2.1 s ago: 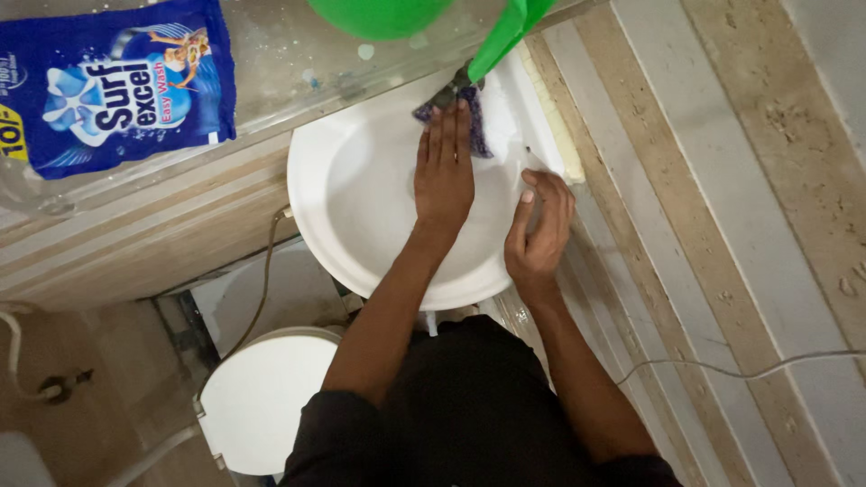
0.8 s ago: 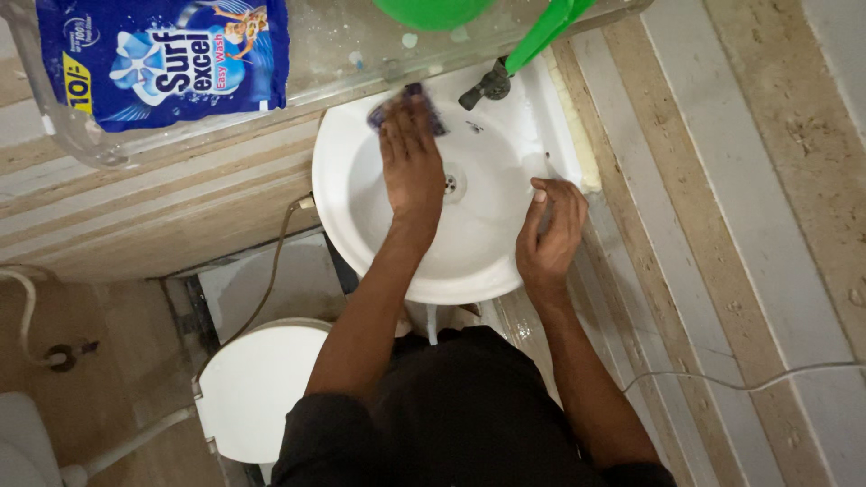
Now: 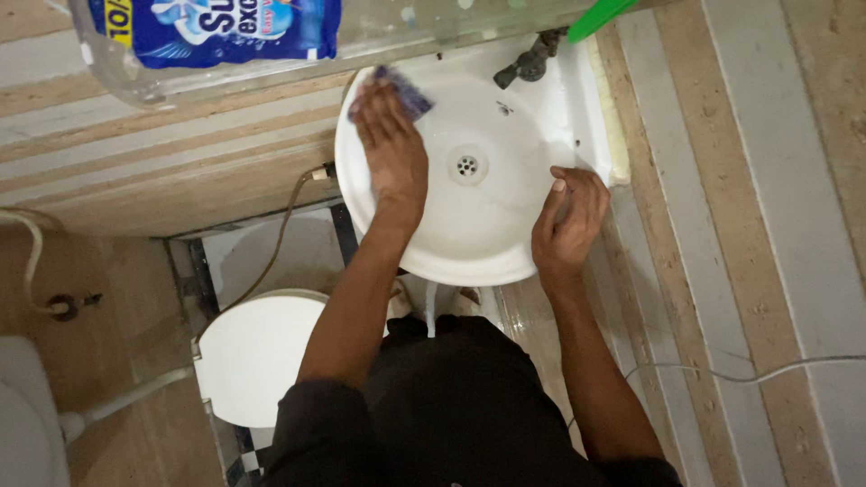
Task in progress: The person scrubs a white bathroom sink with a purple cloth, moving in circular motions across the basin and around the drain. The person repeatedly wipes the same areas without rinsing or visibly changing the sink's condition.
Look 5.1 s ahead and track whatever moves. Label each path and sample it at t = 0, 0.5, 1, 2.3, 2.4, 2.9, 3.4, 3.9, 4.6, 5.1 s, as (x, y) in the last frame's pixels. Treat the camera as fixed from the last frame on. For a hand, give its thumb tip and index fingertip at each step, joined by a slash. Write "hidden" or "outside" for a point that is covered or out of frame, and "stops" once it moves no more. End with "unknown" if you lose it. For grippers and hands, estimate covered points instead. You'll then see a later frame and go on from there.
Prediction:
purple scrubbing cloth: (391, 97) (391, 102) (373, 126) (388, 233) (380, 223) (478, 275) (561, 220) (507, 277) (451, 254) (477, 239)
left hand: (404, 140)/(386, 93) (405, 128)/(383, 86) (393, 144)/(361, 110) (378, 232)/(384, 206) (372, 232)/(378, 208) (469, 280)/(467, 267) (563, 215)/(549, 201) (486, 301)/(504, 262) (450, 269)/(467, 262) (483, 253)/(485, 250)
right hand: (561, 180)/(555, 170) (542, 190)/(541, 165) (540, 192)/(544, 167) (549, 194)/(547, 184) (550, 193)/(549, 182) (589, 196)/(566, 181) (630, 269)/(617, 235) (620, 275)/(607, 244) (579, 263)/(580, 237) (515, 207)/(519, 182)

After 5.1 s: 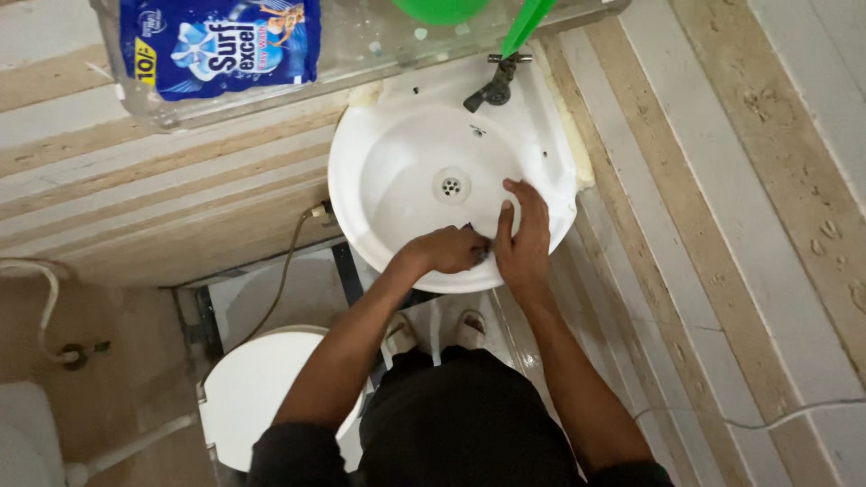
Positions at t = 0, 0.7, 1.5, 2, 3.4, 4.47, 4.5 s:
purple scrubbing cloth: (475, 243) (428, 165) (492, 211) (492, 207) (383, 205) (496, 148) (494, 148)
left hand: (481, 255)/(483, 254) (421, 194)/(434, 167) (499, 245)/(513, 210) (493, 242)/(509, 204) (413, 238)/(411, 240) (508, 148)/(493, 154) (503, 144)/(488, 153)
right hand: (507, 204)/(509, 183) (516, 209)/(516, 196) (534, 215)/(534, 196) (536, 216)/(534, 197) (528, 207)/(523, 198) (541, 210)/(546, 192) (541, 209)/(545, 193)

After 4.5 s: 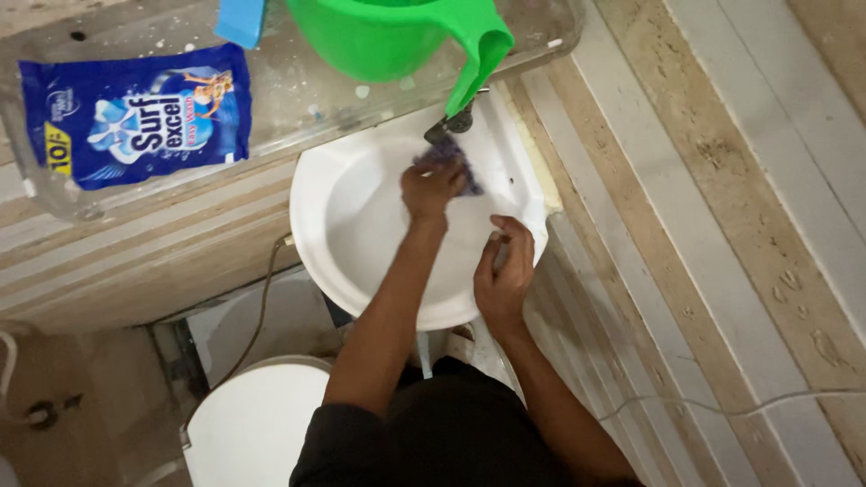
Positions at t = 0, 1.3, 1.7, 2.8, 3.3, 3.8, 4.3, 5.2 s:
purple scrubbing cloth: (449, 166) (417, 153) (370, 154) (322, 200) (323, 215) (371, 313) (469, 292) (509, 249)
left hand: (457, 162)/(444, 172) (400, 140)/(412, 153) (337, 167)/(361, 167) (324, 229)/(308, 203) (322, 221)/(325, 207) (358, 325)/(366, 312) (476, 293)/(467, 278) (517, 295)/(536, 262)
right hand: (497, 236)/(498, 220) (487, 238)/(487, 226) (487, 237)/(494, 225) (477, 243)/(479, 234) (475, 245)/(475, 235) (480, 246)/(481, 236) (539, 291)/(538, 278) (545, 293)/(547, 265)

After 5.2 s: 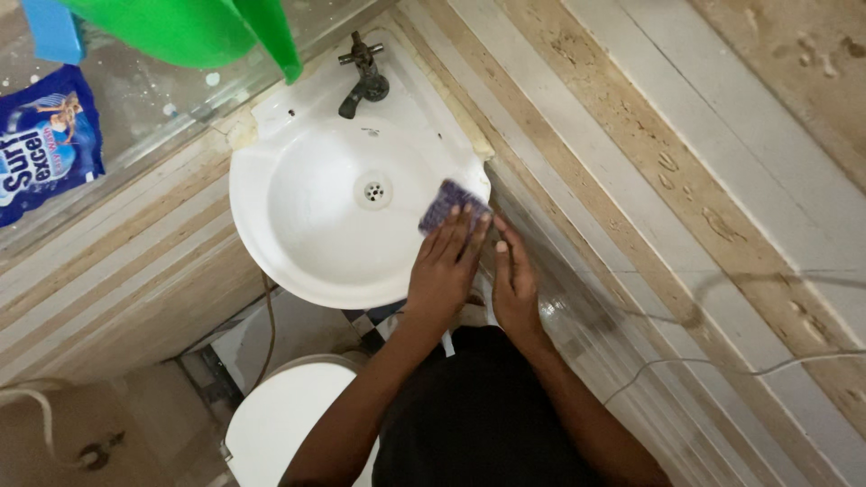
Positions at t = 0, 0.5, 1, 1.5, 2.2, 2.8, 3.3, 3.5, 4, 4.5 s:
purple scrubbing cloth: (453, 211) (451, 195) (402, 273) (424, 266) (275, 225) (323, 163) (306, 256) (329, 286) (436, 259) (429, 180)
left hand: (475, 255)/(482, 216) (473, 240)/(479, 197) (418, 291)/(410, 263) (439, 293)/(433, 257) (320, 253)/(294, 223) (313, 191)/(303, 165) (303, 274)/(303, 266) (331, 318)/(332, 298) (431, 274)/(433, 262) (438, 196)/(433, 166)
right hand: (499, 246)/(497, 217) (497, 249)/(494, 224) (487, 248)/(488, 225) (473, 240)/(467, 224) (381, 233)/(371, 224) (384, 226)/(377, 198) (390, 227)/(387, 210) (406, 232)/(398, 215) (507, 245)/(493, 224) (496, 222)/(483, 202)

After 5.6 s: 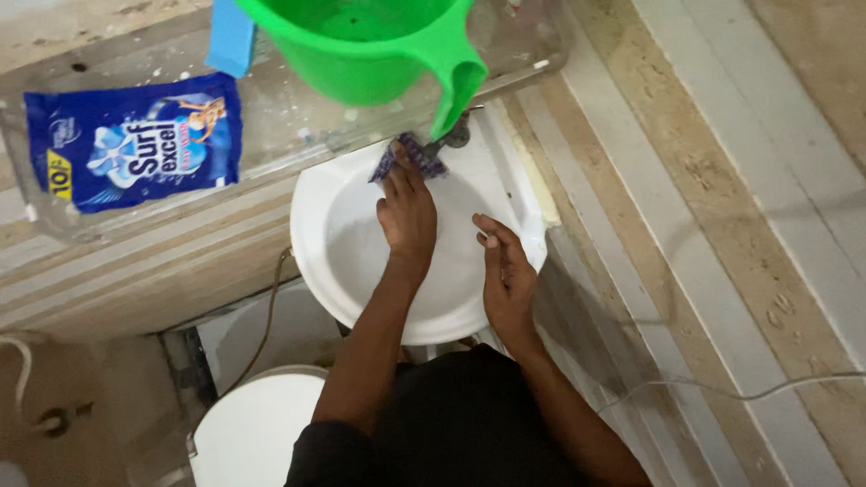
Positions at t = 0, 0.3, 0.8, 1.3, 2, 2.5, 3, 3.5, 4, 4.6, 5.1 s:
purple scrubbing cloth: (407, 161) (386, 165) (346, 176) (334, 178) (357, 290) (454, 310) (493, 243) (456, 302) (352, 238) (393, 245) (464, 265)
left hand: (414, 192)/(393, 149) (390, 199)/(370, 154) (343, 208)/(325, 179) (338, 204)/(326, 173) (355, 304)/(353, 305) (447, 335)/(461, 324) (497, 272)/(508, 250) (453, 316)/(450, 294) (367, 271)/(361, 265) (384, 251)/(387, 244) (452, 266)/(446, 269)
right hand: (491, 240)/(482, 219) (477, 240)/(465, 221) (443, 247)/(432, 228) (431, 261)/(422, 240) (435, 273)/(427, 255) (499, 283)/(494, 265) (531, 310)/(535, 288) (518, 312)/(514, 295) (476, 298)/(467, 286) (485, 277)/(480, 244) (489, 268)/(502, 244)

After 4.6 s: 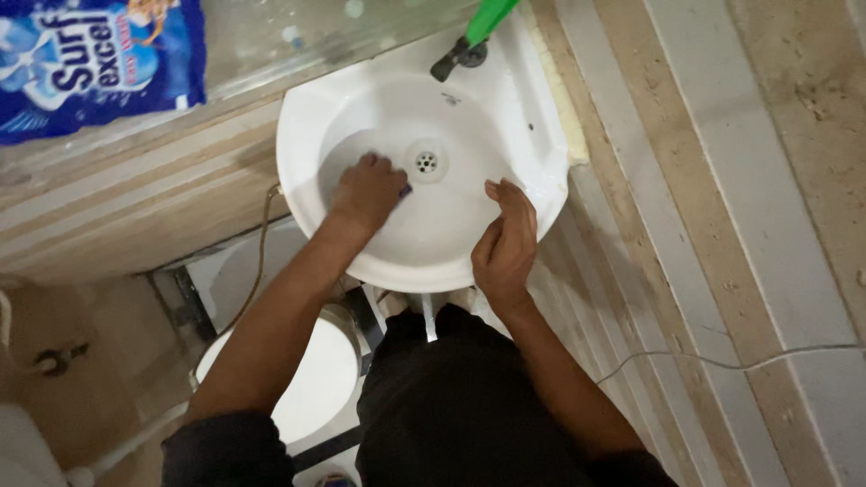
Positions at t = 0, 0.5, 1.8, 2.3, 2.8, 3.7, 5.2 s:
purple scrubbing cloth: (401, 188) (478, 211) (409, 105) (405, 106) (391, 221) (392, 118) (438, 105)
left hand: (391, 195)/(394, 187) (464, 212)/(458, 216) (425, 129)/(416, 101) (394, 132)/(411, 92) (371, 234)/(367, 223) (397, 153)/(408, 134) (441, 93)/(441, 99)
right hand: (504, 222)/(501, 183) (510, 210)/(526, 182) (499, 204)/(514, 173) (486, 199)/(517, 163) (481, 206)/(498, 176) (486, 197)/(491, 174) (500, 202)/(527, 172)

